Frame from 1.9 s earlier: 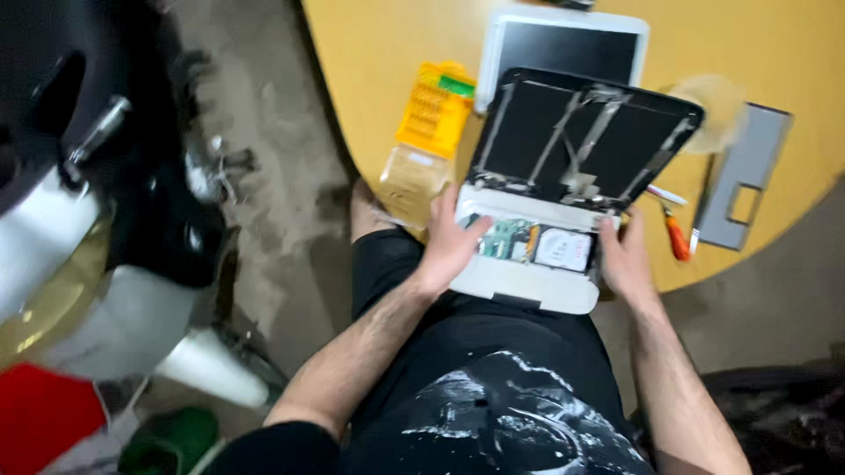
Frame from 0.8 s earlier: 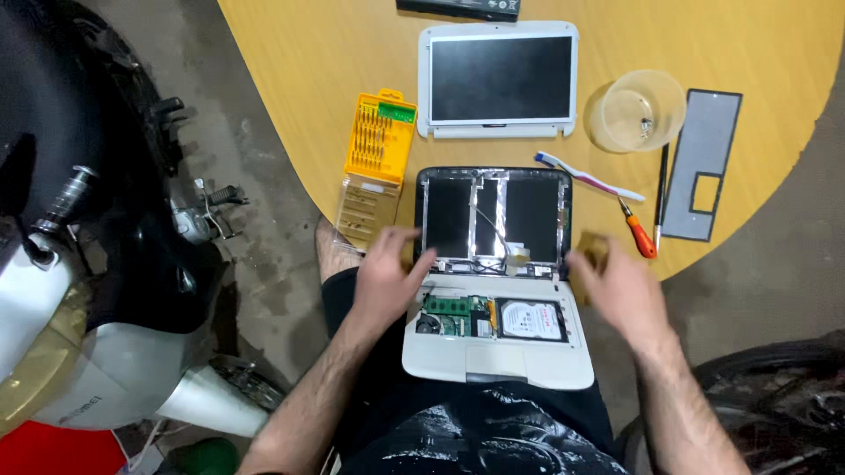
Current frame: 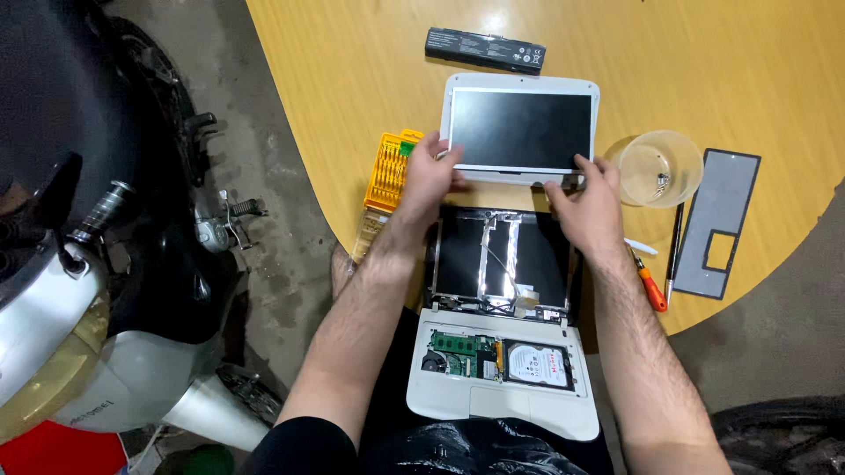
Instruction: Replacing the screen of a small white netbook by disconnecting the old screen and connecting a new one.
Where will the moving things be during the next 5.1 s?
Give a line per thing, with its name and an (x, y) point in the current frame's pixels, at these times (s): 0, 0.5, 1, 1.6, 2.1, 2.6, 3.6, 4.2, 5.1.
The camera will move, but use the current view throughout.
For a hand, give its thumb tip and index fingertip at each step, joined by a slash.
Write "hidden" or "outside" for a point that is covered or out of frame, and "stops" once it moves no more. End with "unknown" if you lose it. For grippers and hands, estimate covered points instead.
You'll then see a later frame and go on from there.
LCD screen panel: (520, 129) (526, 190) (595, 294) (528, 356) (520, 354) (521, 357) (511, 358) (525, 360) (512, 343)
left hand: (460, 146)/(432, 135) (435, 209)/(444, 186) (506, 306)/(511, 274) (452, 339)/(455, 339) (490, 296)/(499, 293) (517, 304)/(512, 316) (516, 321)/(516, 305) (514, 321)/(522, 316) (515, 311)/(504, 317)
right hand: (547, 187)/(577, 159) (594, 227)/(609, 200) (645, 318)/(654, 303) (608, 399)/(594, 374) (582, 409)/(585, 385) (584, 415)/(585, 389) (566, 421)/(574, 398) (587, 405)/(620, 343) (562, 395)/(557, 371)

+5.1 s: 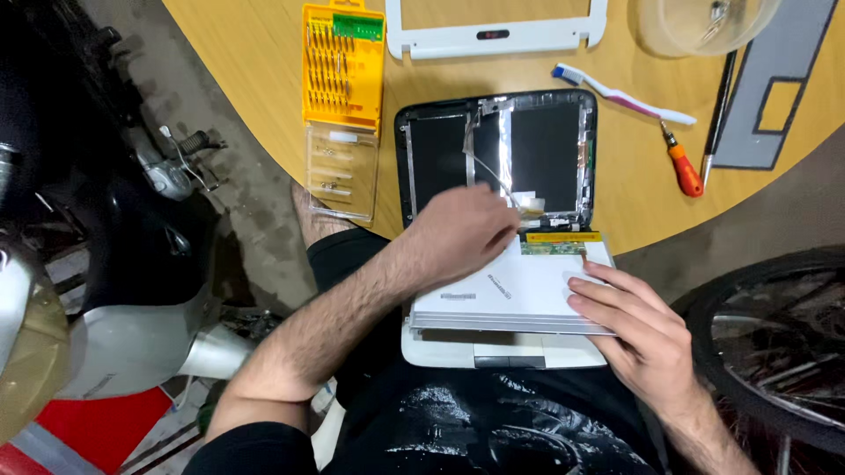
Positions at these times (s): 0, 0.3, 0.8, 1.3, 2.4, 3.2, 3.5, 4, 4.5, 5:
LCD screen panel: (512, 282) (512, 280) (505, 285) (497, 286) stops
left hand: (514, 231)/(502, 239) (542, 208)/(531, 219) (519, 229)/(520, 243) (528, 234)/(526, 241) (520, 234)/(526, 249) (519, 240)/(529, 251) (521, 235)/(533, 244) (519, 234)/(530, 240) (517, 233)/(534, 221) (535, 245)/(527, 236)
right hand: (578, 328)/(570, 301) (576, 323)/(570, 299) (572, 328)/(565, 302) (556, 321)/(554, 302) (556, 321)/(550, 305) (553, 324)/(549, 305) (552, 322)/(547, 303) stops

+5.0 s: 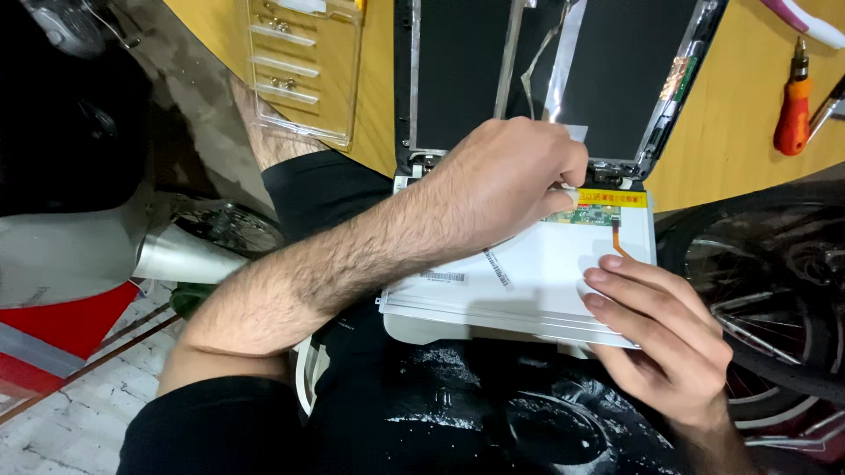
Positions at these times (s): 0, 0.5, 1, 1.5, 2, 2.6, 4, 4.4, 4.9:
left hand: (577, 207)/(568, 192) (561, 201)/(549, 214) (559, 201)/(544, 213) (559, 200)/(547, 212) (556, 198)/(565, 210) (557, 203)/(566, 202) (548, 210)/(534, 215) (528, 189)/(532, 213) (540, 194)/(532, 215)
right hand: (580, 326)/(588, 299) (558, 345)/(582, 303) (555, 346)/(566, 289) (555, 349)/(567, 294) stops

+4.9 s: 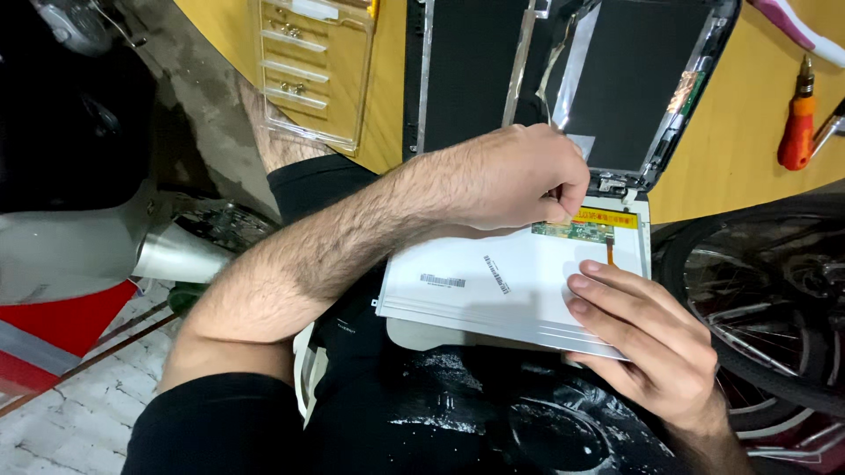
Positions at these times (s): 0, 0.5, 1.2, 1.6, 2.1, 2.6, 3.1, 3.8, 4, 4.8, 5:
left hand: (549, 200)/(541, 220) (536, 190)/(533, 208) (551, 194)/(543, 220) (546, 194)/(540, 216) (554, 196)/(554, 225) (537, 186)/(539, 206) (559, 205)/(566, 228) (546, 190)/(575, 213) (557, 195)/(581, 212) (559, 200)/(590, 194) (555, 190)/(597, 185)
right hand: (562, 356)/(573, 305) (562, 354)/(570, 303) (561, 355)/(570, 304) (561, 353)/(568, 304) (560, 351)/(568, 302) (557, 355)/(564, 304) (559, 351)/(563, 301) (557, 350)/(565, 296) (557, 349)/(564, 297) (557, 351)/(561, 297) (560, 352)/(580, 284)

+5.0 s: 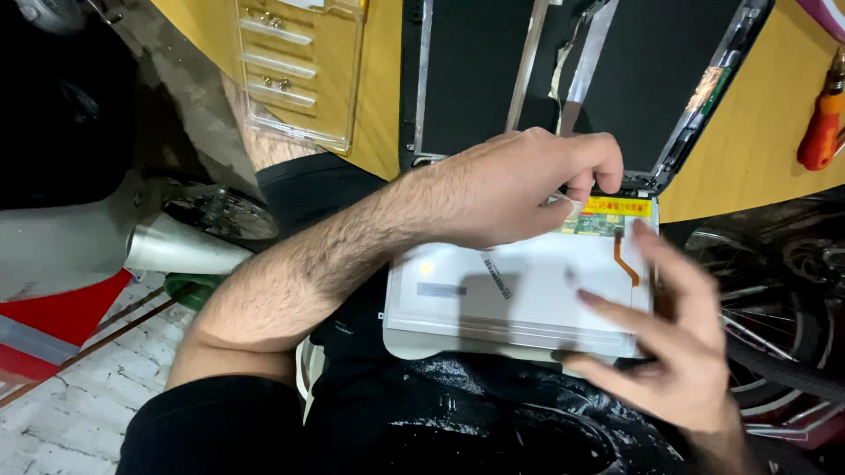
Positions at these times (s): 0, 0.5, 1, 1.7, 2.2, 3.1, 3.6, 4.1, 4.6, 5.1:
LCD screen panel: (520, 270) (552, 240) (542, 226) (541, 222) stops
left hand: (561, 198)/(607, 193) (583, 175)/(612, 171) (582, 154)/(608, 147) (580, 153)/(610, 134) (583, 159)/(611, 135) (583, 156)/(612, 133) (565, 149)/(607, 115) (561, 149)/(597, 122) (568, 151)/(594, 121) (571, 151)/(590, 121)
right hand: (563, 363)/(586, 295) (663, 250)/(684, 174) (651, 223)/(670, 166) (649, 222)/(676, 162) (649, 224)/(674, 167) (648, 221)/(671, 164) stops

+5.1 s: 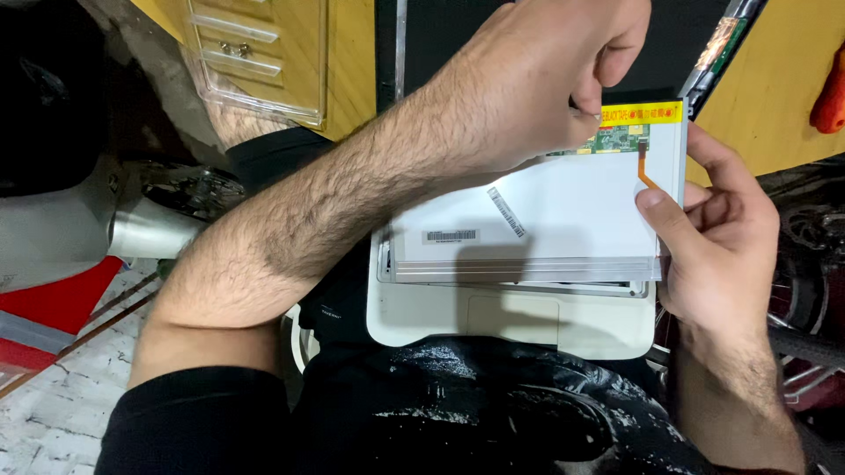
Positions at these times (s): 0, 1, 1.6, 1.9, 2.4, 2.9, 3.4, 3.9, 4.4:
left hand: (566, 118)/(587, 83) (561, 109)/(608, 73) (577, 105)/(609, 94) (577, 107)/(612, 82) (562, 115)/(595, 101) (530, 285)/(563, 125) (524, 284)/(555, 126) (527, 291)/(556, 141) (534, 288)/(572, 140)
right hand: (645, 190)/(676, 130) (646, 188)/(676, 128) (644, 187)/(674, 128) (646, 191)/(679, 127) (647, 190)/(686, 129) (637, 192)/(682, 112) (598, 142)/(615, 137) (597, 136)/(593, 129) (591, 130)/(593, 128)

